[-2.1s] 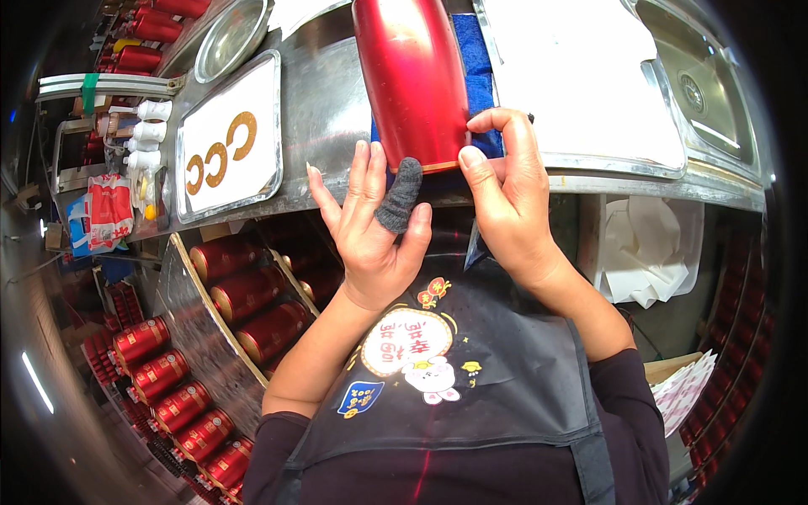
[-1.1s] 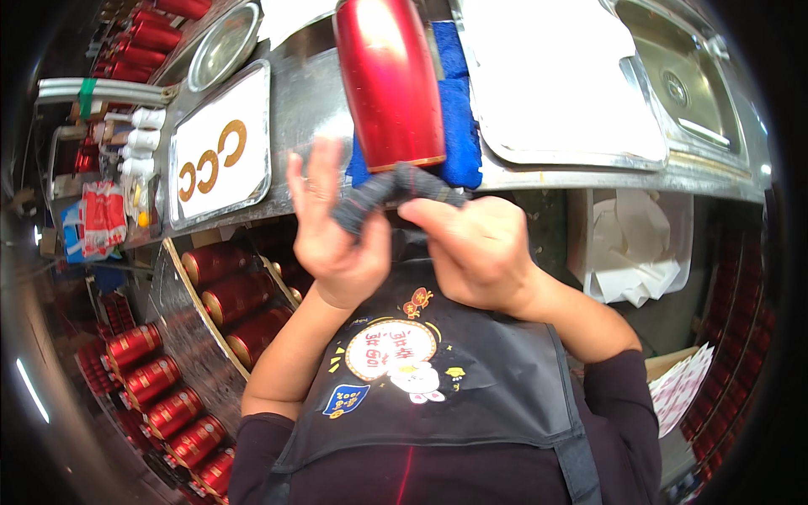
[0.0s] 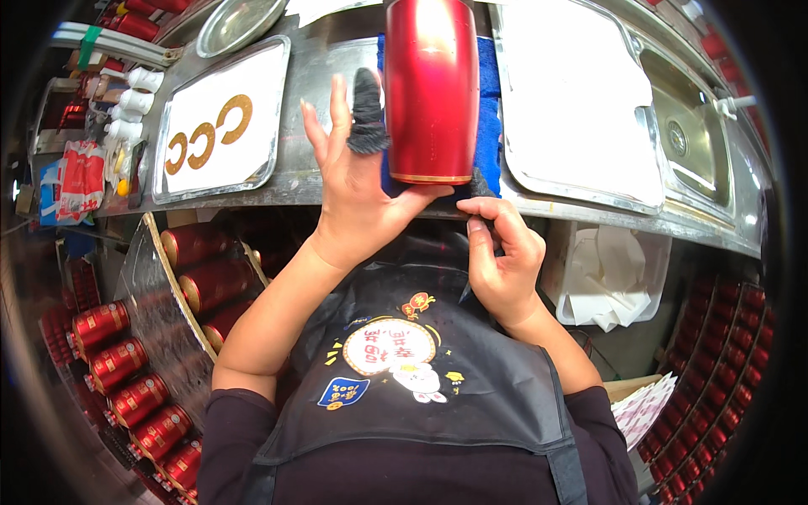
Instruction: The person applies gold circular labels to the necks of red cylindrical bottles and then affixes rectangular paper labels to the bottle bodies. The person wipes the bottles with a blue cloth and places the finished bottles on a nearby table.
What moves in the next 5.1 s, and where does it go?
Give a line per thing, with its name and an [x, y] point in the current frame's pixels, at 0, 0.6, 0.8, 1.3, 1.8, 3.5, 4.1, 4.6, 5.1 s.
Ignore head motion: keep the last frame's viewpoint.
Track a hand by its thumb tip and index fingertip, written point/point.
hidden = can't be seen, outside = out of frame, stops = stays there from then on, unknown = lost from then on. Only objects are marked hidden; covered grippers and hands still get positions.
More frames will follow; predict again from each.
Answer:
red cylindrical bottle: [432, 88] [428, 85] [425, 84] [431, 70] [434, 91] [436, 78] stops
gold-lettered bottle label: hidden hidden hidden [581, 89] [581, 89] [532, 97] [462, 107] [468, 109] [457, 106]
dark blue scraper: hidden hidden hidden hidden hidden [705, 160] [531, 98] [527, 179] hidden
left hand: [442, 181]/[400, 91] [436, 176]/[383, 95] [431, 176]/[386, 105] [442, 164]/[467, 107] [438, 185]/[385, 98] [327, 116]/[340, 68] [425, 140]/[390, 83] [437, 147]/[403, 85] [438, 143]/[406, 83]
right hand: [476, 218]/[464, 205] [470, 222]/[459, 208] [468, 217]/[456, 202] [472, 228]/[453, 210] [558, 180]/[551, 159] [575, 15]/[601, 6] [473, 18]/outside [465, 118]/[471, 33] [451, 115]/[442, 29]

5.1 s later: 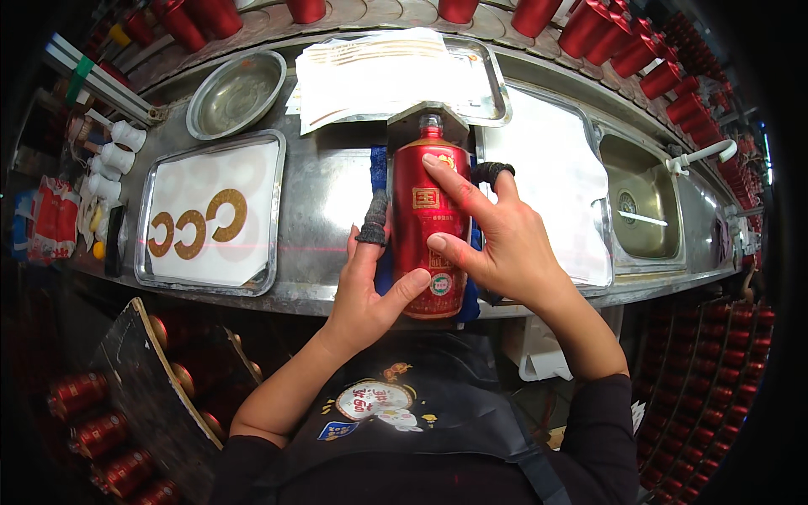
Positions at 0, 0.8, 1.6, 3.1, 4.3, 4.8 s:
gold-lettered bottle label: [438, 227] [438, 228] [435, 226] [434, 222] [429, 214] [436, 216]
left hand: [428, 275]/[397, 209] [423, 279]/[391, 212] [417, 197]/[407, 173] [410, 279]/[374, 197] [414, 284]/[385, 206] unknown
right hand: [438, 247]/[436, 166] [441, 264]/[444, 180] [438, 251]/[438, 168] [460, 273]/[474, 189] [453, 279]/[483, 201] [462, 274]/[493, 198]

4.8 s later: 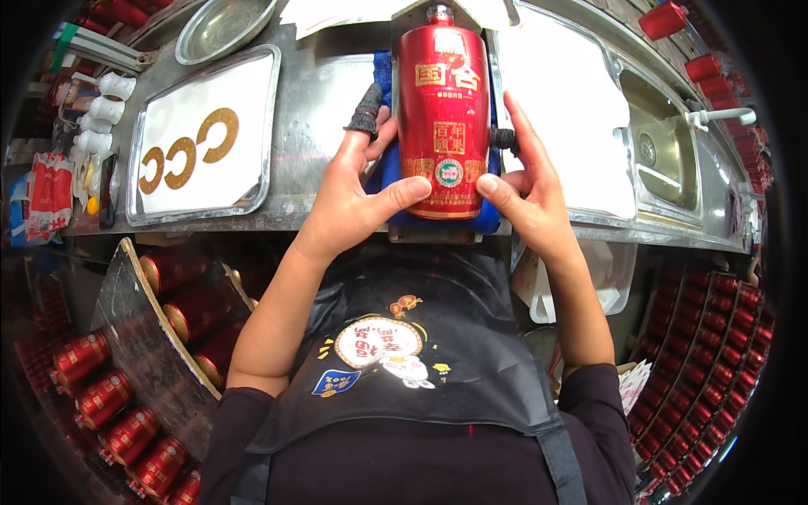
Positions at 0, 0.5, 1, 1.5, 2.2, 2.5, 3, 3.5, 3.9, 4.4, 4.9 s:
dark blue scraper: hidden hidden hidden hidden hidden hidden hidden [517, 173] [531, 167] [547, 160] [561, 154]
right hand: [480, 178]/[512, 101] [457, 154]/[450, 75] [460, 129]/[454, 53] [470, 135]/[469, 59] [453, 48]/[476, 41] [469, 59]/[482, 44] [467, 92]/[488, 55] [471, 82]/[491, 56] [486, 162]/[490, 119] [473, 177]/[490, 117] [574, 137]/[565, 120]

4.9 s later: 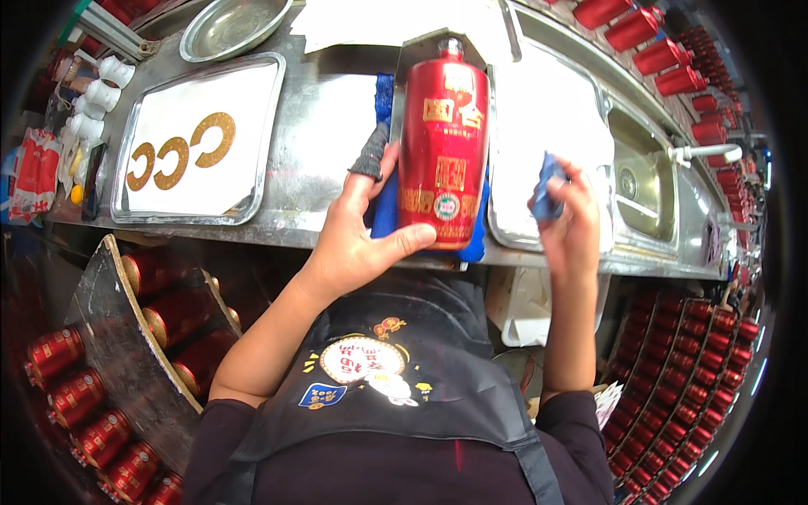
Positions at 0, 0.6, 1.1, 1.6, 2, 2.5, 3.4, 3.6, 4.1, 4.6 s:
gold-lettered bottle label: [451, 151] [456, 173] [457, 158] [454, 156] [452, 152] [452, 152] [429, 152] [420, 152] stops
dark blue scraper: [547, 189] [436, 126] [520, 104] [516, 56] [459, 229] [455, 239] [466, 208] [458, 230] [507, 230] [511, 200]
left hand: [431, 234]/[386, 146] [435, 248]/[388, 143] [436, 246]/[392, 152] [432, 237]/[387, 147] [377, 202]/[361, 142] [375, 235]/[362, 143] [437, 249]/[395, 138] [435, 252]/[384, 132] [433, 244]/[385, 124] [441, 246]/[413, 153]
right hand: [561, 175]/[554, 157] [447, 115]/[417, 87] [517, 110]/[528, 92] [489, 82]/[488, 56] [439, 265]/[425, 256] [456, 284]/[444, 278] [460, 212]/[464, 197] [454, 238]/[470, 222] [506, 206]/[516, 200] [506, 199]/[511, 196]

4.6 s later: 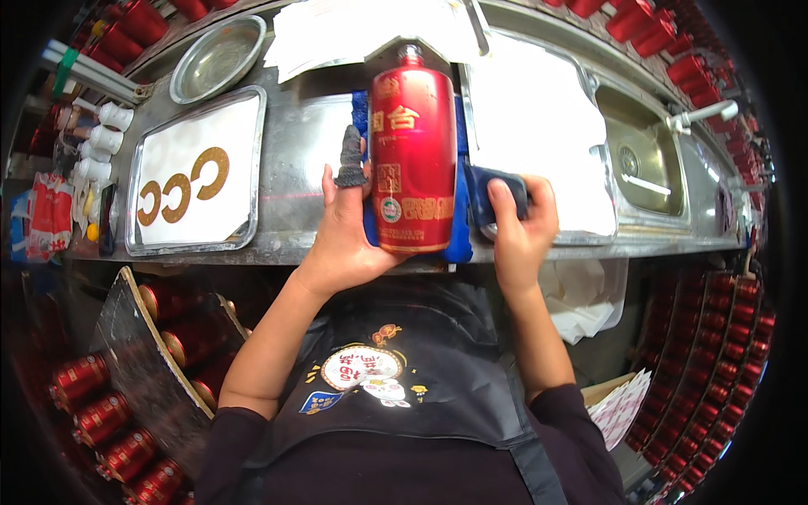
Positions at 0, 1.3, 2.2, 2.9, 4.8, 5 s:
gold-lettered bottle label: [391, 157] [442, 161] [436, 198] [444, 169] [387, 156] [380, 160]
dark blue scraper: [495, 196] [435, 233] [415, 127] [462, 220] [448, 234] [485, 228]
left hand: [429, 250]/[392, 163] [427, 236]/[373, 154] [423, 245]/[388, 213] [420, 244]/[364, 176] [425, 253]/[369, 155] [418, 244]/[374, 154]
right hand: [488, 195]/[495, 192] [428, 231]/[425, 208] [406, 136]/[412, 114] [469, 234]/[460, 219] [447, 238]/[459, 225] [477, 216]/[484, 211]

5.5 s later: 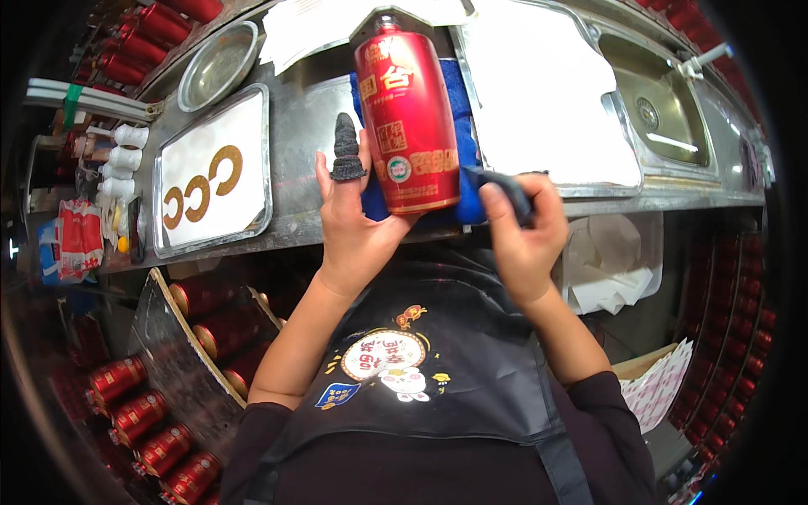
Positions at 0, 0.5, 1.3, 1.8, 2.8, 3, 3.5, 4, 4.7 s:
red cylindrical bottle: [408, 120] [408, 120] [401, 114] [398, 107] [402, 117] [403, 113] [437, 142] [198, 504] outside
gold-lettered bottle label: [391, 120] [433, 114] hidden hidden hidden hidden hidden hidden hidden
dark blue scraper: [500, 194] [466, 239] [498, 239] [478, 230] [542, 171] [545, 203] hidden hidden hidden
left hand: [429, 203]/[371, 131] [427, 202]/[368, 129] [439, 195]/[441, 122] [425, 189]/[448, 130] [335, 189]/[332, 163] [349, 27]/[354, 55] [392, 29]/[377, 40] outside outside
right hand: [488, 191]/[500, 192] [447, 245]/[456, 227] [458, 246]/[467, 235] [461, 252]/[455, 237] [538, 160]/[543, 138] [535, 182]/[535, 158] [447, 243]/[461, 138] [324, 270]/[272, 275] [358, 198]/[355, 190]

